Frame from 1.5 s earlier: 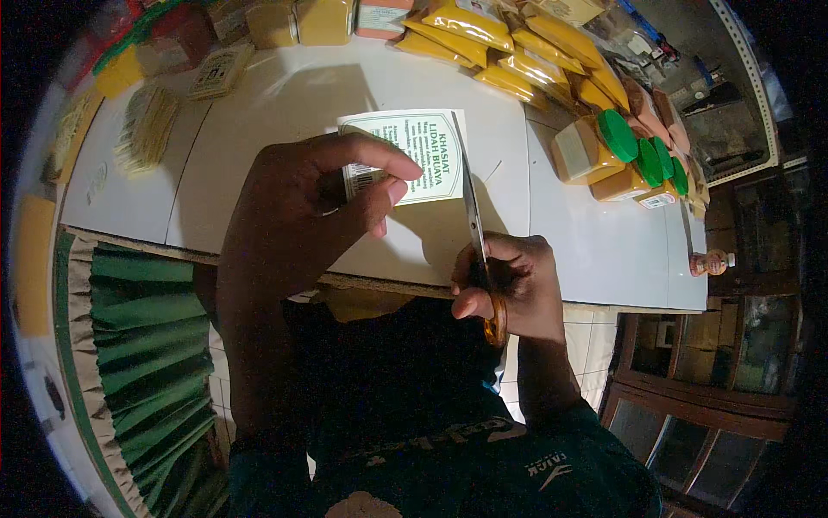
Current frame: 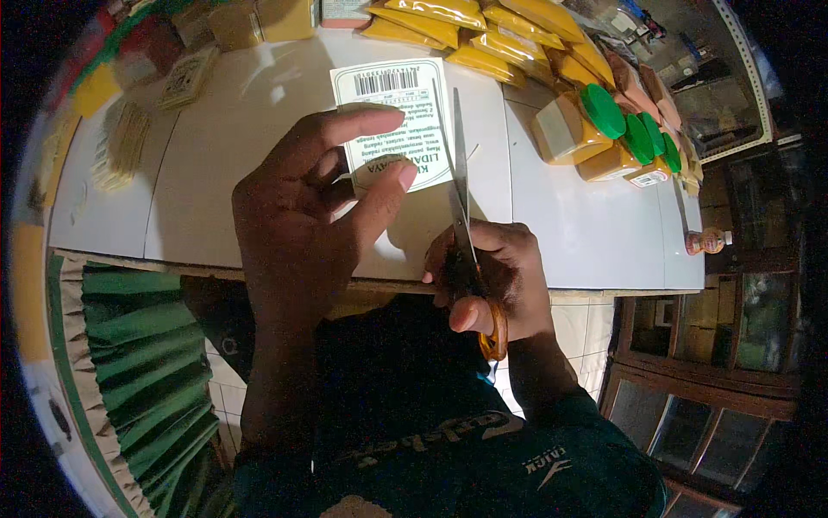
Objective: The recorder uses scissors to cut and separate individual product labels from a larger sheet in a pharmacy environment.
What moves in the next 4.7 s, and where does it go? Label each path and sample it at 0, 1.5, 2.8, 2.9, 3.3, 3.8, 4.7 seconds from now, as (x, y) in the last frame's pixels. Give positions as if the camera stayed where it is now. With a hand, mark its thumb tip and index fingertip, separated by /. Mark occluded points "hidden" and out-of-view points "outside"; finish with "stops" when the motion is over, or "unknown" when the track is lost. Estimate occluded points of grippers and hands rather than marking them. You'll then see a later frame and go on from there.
white product label with green text and barcode: (392, 128) (392, 124) (396, 132) (406, 140) (400, 140) (392, 143) (405, 177)
orange-handled scissors: (466, 240) (462, 228) (460, 226) (464, 225) (460, 223) (466, 230) (510, 206)
left hand: (400, 172)/(393, 118) (407, 168)/(388, 119) (407, 170)/(395, 123) (412, 177)/(400, 130) (410, 178)/(399, 130) (403, 180)/(393, 132) (390, 213)/(406, 173)
right hand: (457, 337)/(446, 274) (436, 330)/(444, 266) (428, 313)/(447, 267) (429, 311)/(445, 265) (432, 314)/(444, 263) (434, 309)/(454, 272) (482, 263)/(468, 233)

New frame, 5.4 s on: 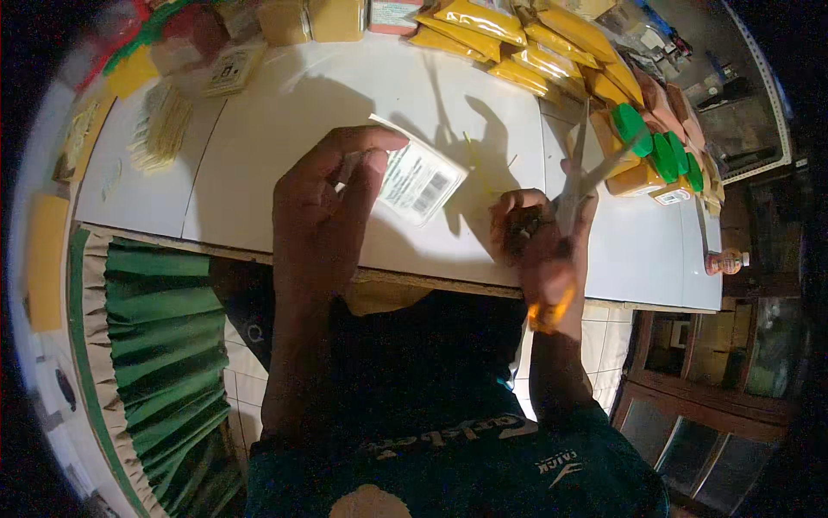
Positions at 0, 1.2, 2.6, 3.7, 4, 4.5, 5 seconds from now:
white product label with green text and barcode: (405, 170) (427, 189) (451, 171) (449, 171) (446, 170) (441, 169) (434, 166)
orange-handled scissors: (568, 210) (507, 236) (518, 236) (515, 235) (514, 234) (510, 235) (507, 235)
left hand: (387, 169)/(395, 146) (444, 196)/(431, 162) (472, 193)/(455, 158) (475, 192)/(453, 156) (474, 191)/(450, 155) (467, 189)/(446, 153) (462, 187)/(441, 152)
right hand: (592, 226)/(546, 169) (472, 322)/(483, 264) (510, 334)/(483, 263) (490, 324)/(491, 266) (478, 319)/(494, 270) (492, 326)/(488, 265) (482, 327)/(490, 269)

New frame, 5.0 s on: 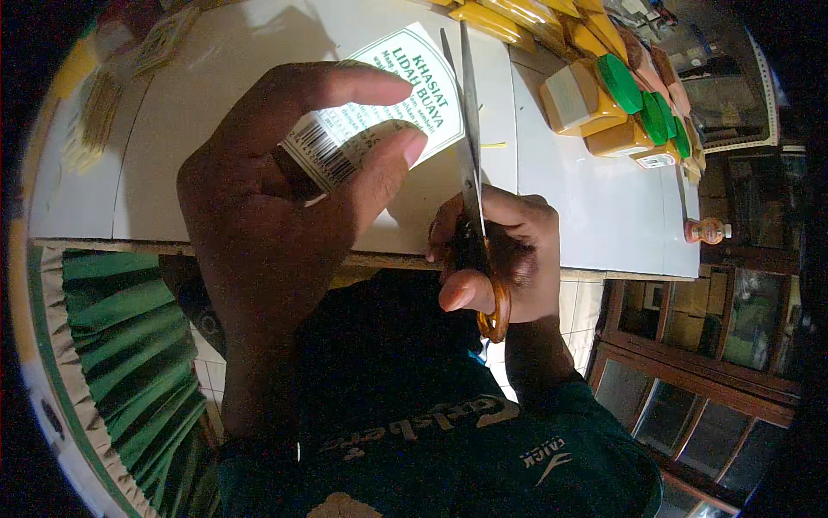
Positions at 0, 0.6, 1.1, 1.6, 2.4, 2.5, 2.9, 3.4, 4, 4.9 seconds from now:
white product label with green text and barcode: (371, 115) (361, 113) (353, 113) (343, 112) (340, 111) (334, 111) (335, 110) (332, 106) (327, 107) (323, 106)
orange-handled scissors: (474, 201) (469, 203) (466, 205) (464, 208) (463, 208) (460, 208) (461, 211) (459, 210) stops
left hand: (410, 141)/(382, 96) (391, 148)/(375, 97) (378, 149)/(366, 97) (371, 150)/(359, 94) (361, 151)/(344, 97) (358, 147)/(342, 96) (360, 148)/(342, 97) (349, 147)/(337, 93) (345, 146)/(335, 95) (337, 149)/(328, 96)
right hand: (444, 324)/(453, 242) (434, 321)/(449, 246) (413, 307)/(456, 249) (426, 325)/(445, 251) (423, 326)/(448, 255) stops

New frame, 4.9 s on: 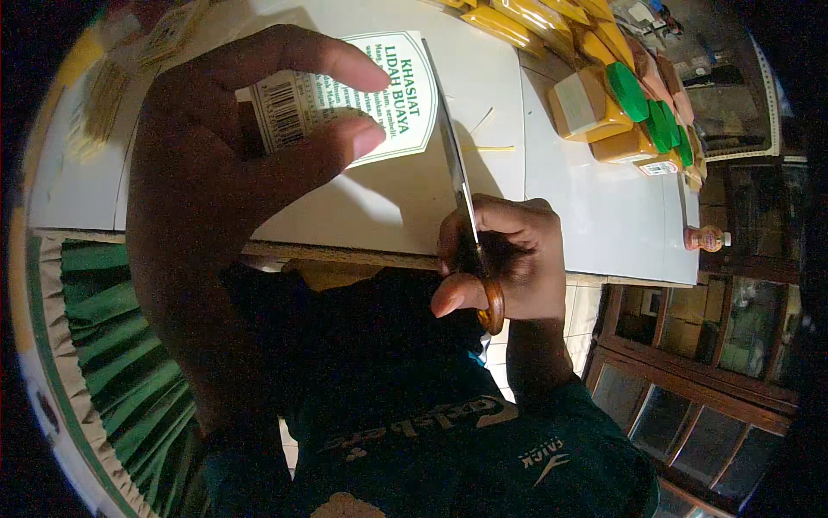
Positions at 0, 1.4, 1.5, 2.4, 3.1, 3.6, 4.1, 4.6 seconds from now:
white product label with green text and barcode: (340, 101) (387, 143) (386, 144) (377, 145) (366, 138) (361, 136) (324, 115) (39, 184)
orange-handled scissors: (464, 211) (486, 214) (484, 213) (479, 213) (477, 216) (519, 194) (522, 176) (493, 184)
left hand: (353, 145)/(345, 91) (400, 193)/(389, 138) (402, 195)/(390, 139) (387, 200)/(384, 143) (372, 195)/(366, 136) (356, 173)/(365, 133) (287, 161)/(307, 100) unknown
right hand: (430, 325)/(456, 257) (492, 349)/(457, 255) (490, 349)/(456, 256) (478, 337)/(459, 260) (468, 341)/(460, 260) (504, 284)/(467, 236) (495, 246)/(464, 211) (507, 243)/(452, 208)

